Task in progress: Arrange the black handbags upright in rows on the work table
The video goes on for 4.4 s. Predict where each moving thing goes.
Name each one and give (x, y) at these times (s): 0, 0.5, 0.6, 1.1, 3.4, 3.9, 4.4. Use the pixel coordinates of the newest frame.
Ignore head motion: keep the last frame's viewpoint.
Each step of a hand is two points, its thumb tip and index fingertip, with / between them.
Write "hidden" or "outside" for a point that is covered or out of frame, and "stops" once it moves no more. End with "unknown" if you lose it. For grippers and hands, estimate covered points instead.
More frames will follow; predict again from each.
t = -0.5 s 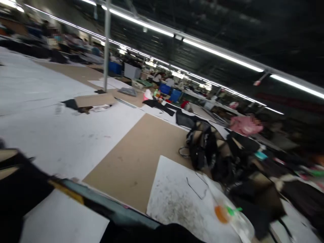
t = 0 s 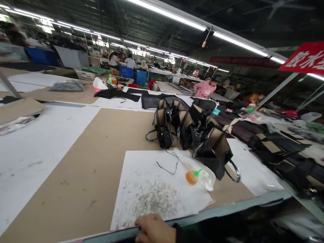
black handbag with tan lining: (163, 128) (163, 128) (163, 128) (161, 130) (177, 131) (178, 130) (178, 127)
black handbag with tan lining: (162, 107) (162, 107) (162, 107) (162, 107) (163, 113) (168, 113) (167, 111)
right hand: outside/(134, 236) (171, 175)/(166, 169) (170, 162)/(167, 157) (167, 133)/(170, 128) (184, 130)/(184, 131) stops

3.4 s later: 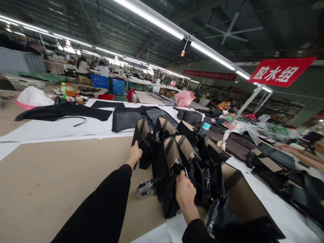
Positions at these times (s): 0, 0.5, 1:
black handbag with tan lining: (143, 142) (150, 141) (150, 138)
left hand: (142, 151)/(138, 143) (152, 153)/(150, 145) (152, 154)/(146, 147)
right hand: (180, 176)/(181, 177) (183, 176)/(180, 174) (184, 183)/(185, 178)

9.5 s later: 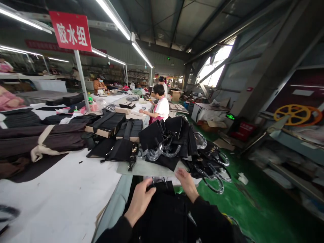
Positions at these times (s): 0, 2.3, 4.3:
bunch of flat black handbags: (154, 138) (153, 135) (138, 134)
left hand: (153, 190)/(154, 183) (156, 147)/(155, 145) (150, 150)/(148, 151)
right hand: (176, 173)/(178, 171) (154, 154)/(154, 148) (199, 145)/(208, 144)

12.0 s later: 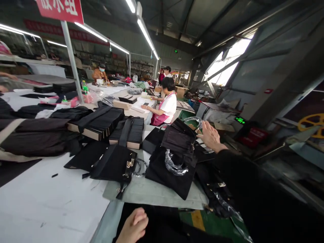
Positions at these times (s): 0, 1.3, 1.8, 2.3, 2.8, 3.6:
black handbags with wrapped handles: (173, 161) (170, 156) (175, 158) (173, 168) (168, 170) (163, 160)
black handbag with gold clasp: (213, 186) (213, 186) (213, 186) (204, 198) (194, 211) (210, 190)
right hand: (198, 136)/(202, 123) (165, 182)/(168, 164) (164, 199)/(175, 173) unknown

